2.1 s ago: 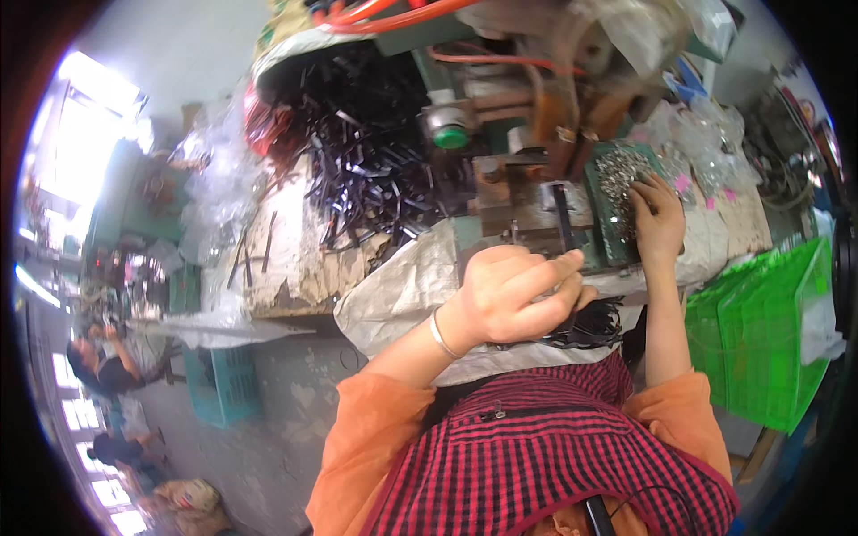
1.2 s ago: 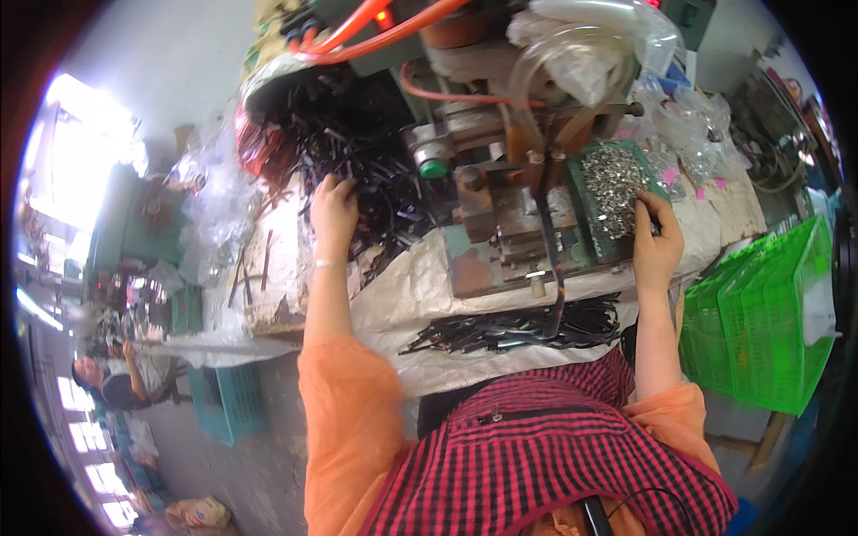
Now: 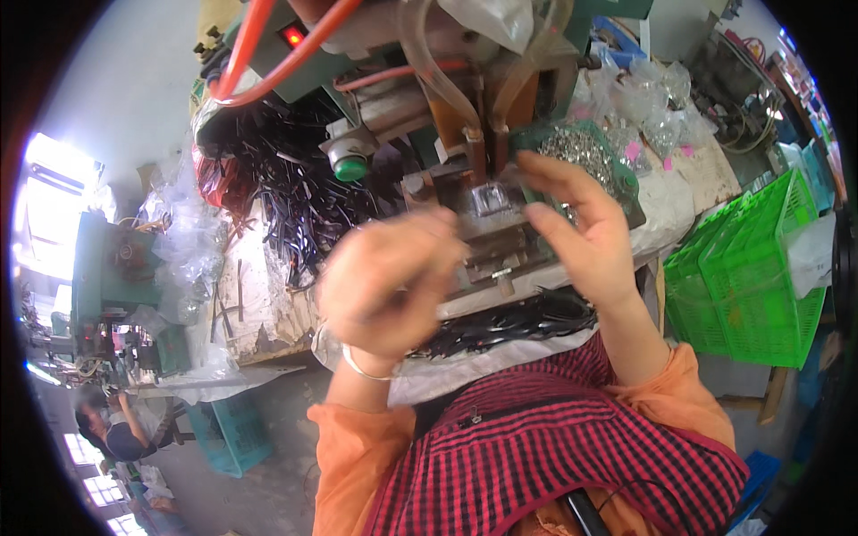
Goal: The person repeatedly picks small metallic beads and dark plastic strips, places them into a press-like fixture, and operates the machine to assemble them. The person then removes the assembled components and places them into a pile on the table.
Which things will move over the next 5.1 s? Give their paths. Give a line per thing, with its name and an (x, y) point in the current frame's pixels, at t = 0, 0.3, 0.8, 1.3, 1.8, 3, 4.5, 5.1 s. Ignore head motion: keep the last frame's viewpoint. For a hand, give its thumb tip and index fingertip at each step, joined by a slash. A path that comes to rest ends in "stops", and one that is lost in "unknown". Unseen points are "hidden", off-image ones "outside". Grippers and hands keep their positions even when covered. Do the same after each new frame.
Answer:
dark plastic strip: (395, 295) (501, 239) (511, 255) (511, 255) (511, 255) hidden hidden hidden
dark plastic strip: hidden hidden hidden hidden (299, 216) (506, 250) (509, 268) (509, 268)
left hand: (454, 248)/(442, 242) (520, 271)/(519, 264) (499, 312)/(507, 298) (295, 237)/(300, 222) (322, 207)/(322, 207) (519, 263)/(513, 261) (311, 241)/(316, 222) (353, 191)/(339, 156)
right hand: (531, 213)/(528, 166) (580, 184)/(586, 174) (613, 161)/(612, 160) (584, 146)/(583, 136) (592, 205)/(590, 185) (576, 176)/(580, 166) (590, 172)/(581, 157) (487, 182)/(478, 136)

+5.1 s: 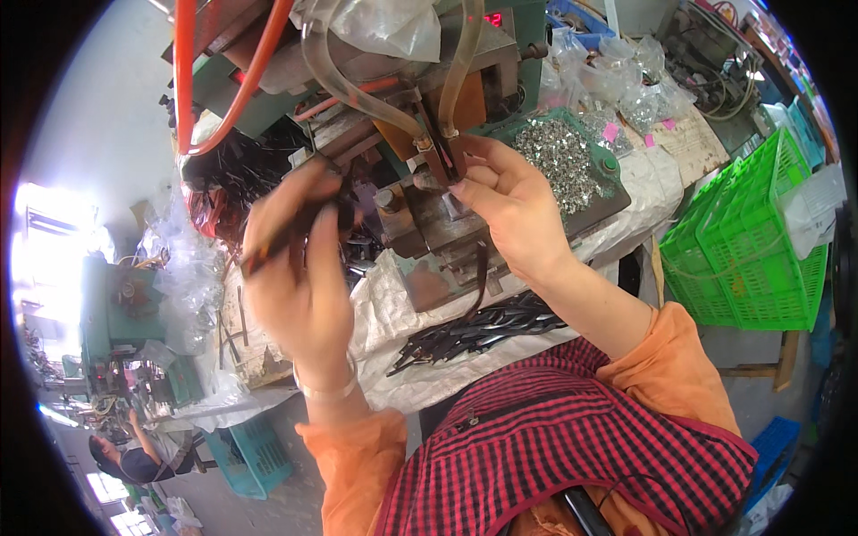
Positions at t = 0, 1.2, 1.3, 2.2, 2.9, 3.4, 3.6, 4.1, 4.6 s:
dark plastic strip: (292, 228) (482, 266) (482, 266) (482, 266) hidden hidden hidden hidden hidden
dark plastic strip: hidden hidden hidden (310, 254) (311, 253) (480, 243) (484, 247) (483, 264) (483, 264)
left hand: (320, 216)/(301, 185) (417, 308)/(419, 300) (350, 308)/(344, 299) (325, 245)/(324, 238) (353, 232)/(338, 225) (502, 266)/(495, 260) (505, 271)/(500, 260) (248, 273)/(244, 270) (299, 266)/(293, 271)
right hand: (454, 187)/(442, 142) (578, 158)/(573, 150) (584, 165)/(579, 156) (494, 171)/(491, 148) (473, 205)/(470, 160) (565, 164)/(569, 156) (551, 167)/(551, 155) (559, 141)/(552, 133) (557, 171)/(561, 160)

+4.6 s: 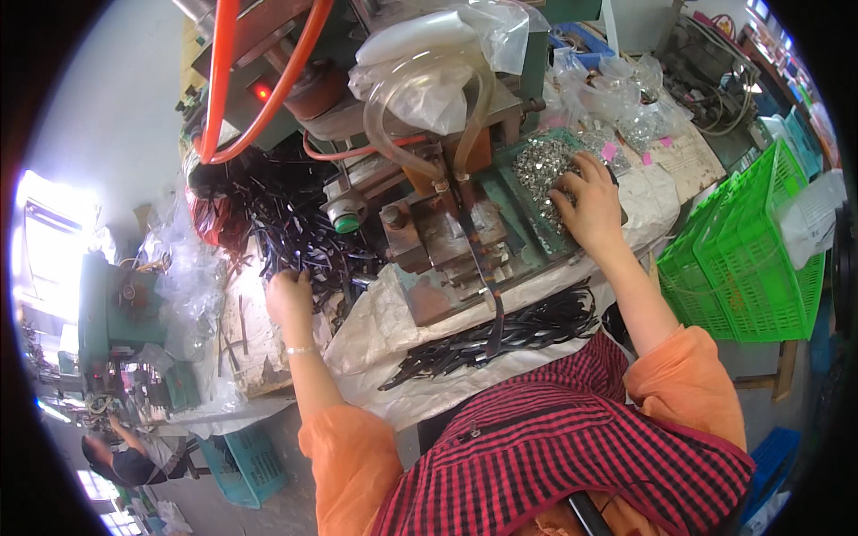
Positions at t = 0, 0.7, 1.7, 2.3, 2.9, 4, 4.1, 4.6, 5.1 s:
dark plastic strip: hidden (297, 238) (487, 263) (495, 276) (495, 276) hidden hidden hidden hidden
dark plastic strip: hidden hidden hidden hidden (301, 243) (486, 261) (486, 262) (498, 276) (498, 276)
left hand: (305, 272)/(298, 277) (315, 228)/(326, 216) (497, 266)/(498, 261) (304, 263)/(306, 256) (309, 246)/(312, 245) (506, 285)/(501, 277) (507, 287)/(503, 281) (379, 360)/(378, 348) (328, 255)/(326, 247)
right hand: (561, 191)/(566, 180) (468, 208)/(471, 182) (537, 198)/(539, 186) (564, 165)/(564, 155) (579, 217)/(574, 203) (558, 195)/(562, 178) (561, 199)/(563, 184) (579, 173)/(579, 165) (594, 184)/(592, 172)

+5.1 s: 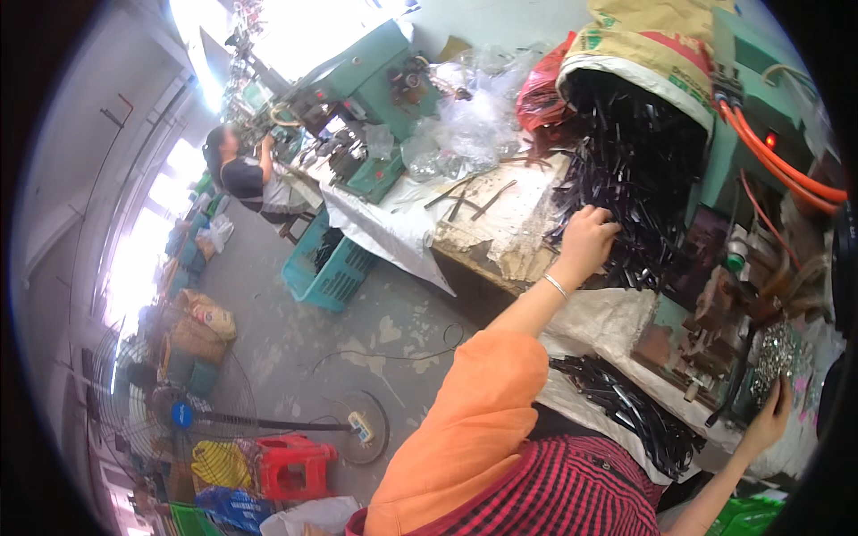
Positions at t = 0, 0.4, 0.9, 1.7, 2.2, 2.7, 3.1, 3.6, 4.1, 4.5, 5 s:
dark plastic strip: hidden (657, 229) (731, 241) (735, 366) (731, 376) (731, 376) (731, 376) (731, 376) hidden hidden hidden
dark plastic strip: hidden hidden hidden hidden hidden hidden (636, 245) (682, 256) (742, 363) (734, 367) (729, 378)
left hand: (612, 237)/(616, 231) (641, 231)/(646, 227) (755, 259)/(749, 252) (725, 382)/(732, 375) (668, 375)/(679, 366) (607, 231)/(609, 221) (634, 228)/(642, 218) (682, 247)/(681, 239) (715, 383)/(729, 383) (720, 384)/(730, 380) (589, 260)/(601, 255)
right hand: (778, 386)/(783, 376) (777, 339)/(784, 322) (769, 322)/(783, 302) (778, 366)/(781, 368) (777, 369)/(780, 365) (778, 373)/(780, 371) (777, 372)/(778, 359) (753, 323)/(772, 301) (767, 370)/(778, 361) (765, 358)/(770, 354) (778, 369)/(781, 361)

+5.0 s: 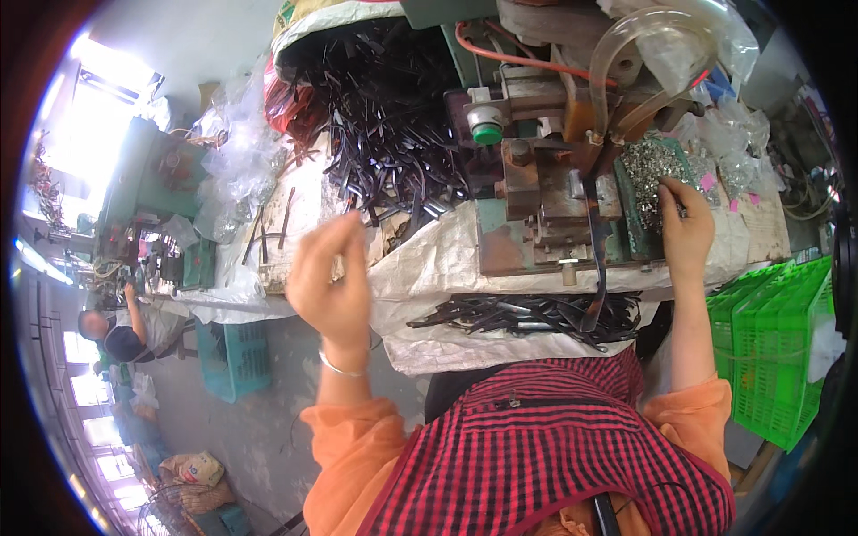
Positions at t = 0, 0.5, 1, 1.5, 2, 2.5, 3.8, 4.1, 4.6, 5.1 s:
dark plastic strip: hidden hidden (341, 202) (444, 215) (593, 229) (593, 246) (593, 246) hidden hidden hidden
dark plastic strip: hidden hidden hidden hidden hidden hidden hidden (387, 205) (593, 240) (591, 234)
left hand: (354, 230)/(356, 219) (368, 210)/(370, 204) (353, 193)/(357, 188) (508, 185)/(496, 170) (599, 260)/(604, 253) (439, 216)/(428, 192) (361, 243)/(353, 231) (411, 218)/(408, 216) (566, 250)/(602, 236) (568, 261)/(598, 244)
right hand: (668, 190)/(667, 179) (686, 221)/(686, 210) (597, 168)/(610, 139) (595, 194)/(608, 144) (665, 189)/(668, 183) (672, 198)/(671, 187) (590, 173)/(609, 143) (587, 209)/(608, 150) (657, 208)/(665, 204) (633, 169)/(639, 160)

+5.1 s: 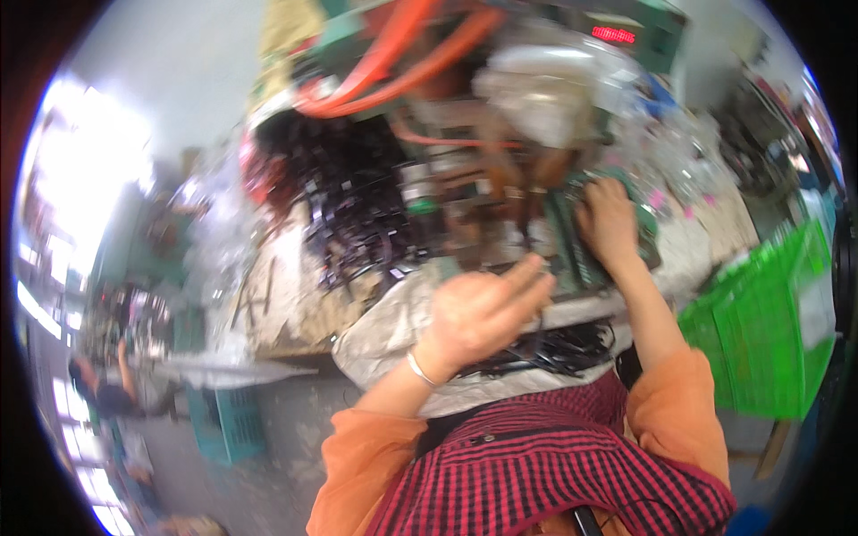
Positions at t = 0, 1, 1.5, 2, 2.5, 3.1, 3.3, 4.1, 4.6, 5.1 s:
dark mottled plastic strip: hidden (315, 288) (356, 252) (380, 251) (386, 212) (536, 276) (535, 275) (539, 286) stops
left hand: (522, 302)/(545, 282) (319, 294)/(315, 298) (350, 242)/(361, 243) (360, 238)/(375, 238) (394, 193)/(397, 193) (548, 288)/(546, 282) (545, 291)/(552, 281) (325, 258)/(330, 250) (325, 251)/(328, 242) (396, 192)/(397, 184)
right hand: (585, 206)/(590, 197) (647, 255)/(646, 244) (535, 210)/(536, 193) (545, 214)/(546, 198) (529, 229)/(547, 182) (610, 223)/(616, 216) (585, 223)/(586, 207) (626, 232)/(625, 226) (566, 216)/(567, 202) (524, 220)/(538, 184)

